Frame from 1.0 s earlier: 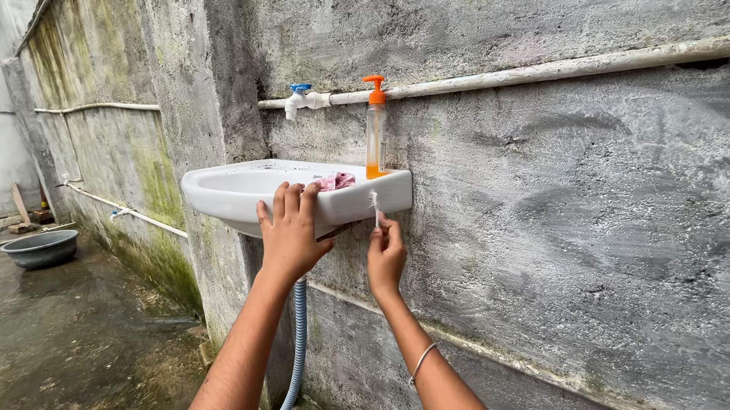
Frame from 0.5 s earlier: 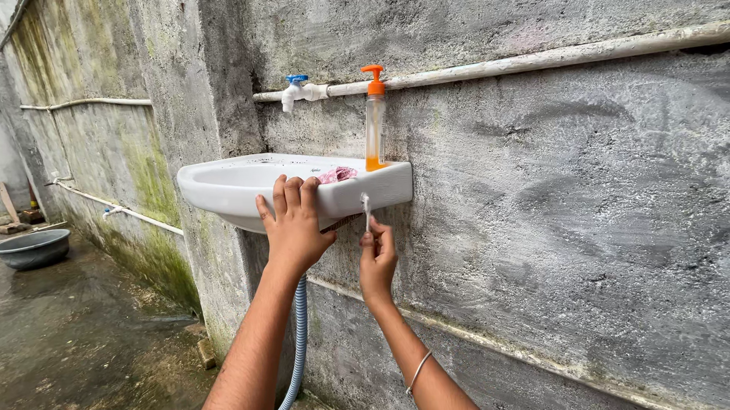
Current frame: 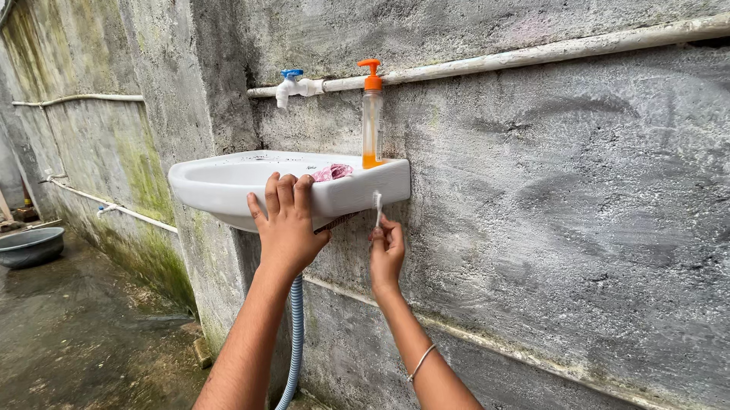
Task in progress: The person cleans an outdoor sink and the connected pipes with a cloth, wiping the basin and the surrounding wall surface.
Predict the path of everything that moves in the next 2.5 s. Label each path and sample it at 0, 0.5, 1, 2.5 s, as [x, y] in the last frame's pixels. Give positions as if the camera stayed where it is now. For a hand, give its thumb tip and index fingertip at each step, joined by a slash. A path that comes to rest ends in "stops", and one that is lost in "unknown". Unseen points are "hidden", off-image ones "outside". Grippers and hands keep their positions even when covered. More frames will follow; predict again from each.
small white toothbrush: [379, 211] [369, 198] [355, 195] [338, 235]
left hand: [325, 238]/[308, 179] [323, 237]/[306, 179] [306, 237]/[305, 181] [294, 243]/[305, 188]
right hand: [373, 231]/[373, 223] [370, 212]/[369, 202] [356, 215]/[354, 202] [371, 222]/[365, 223]

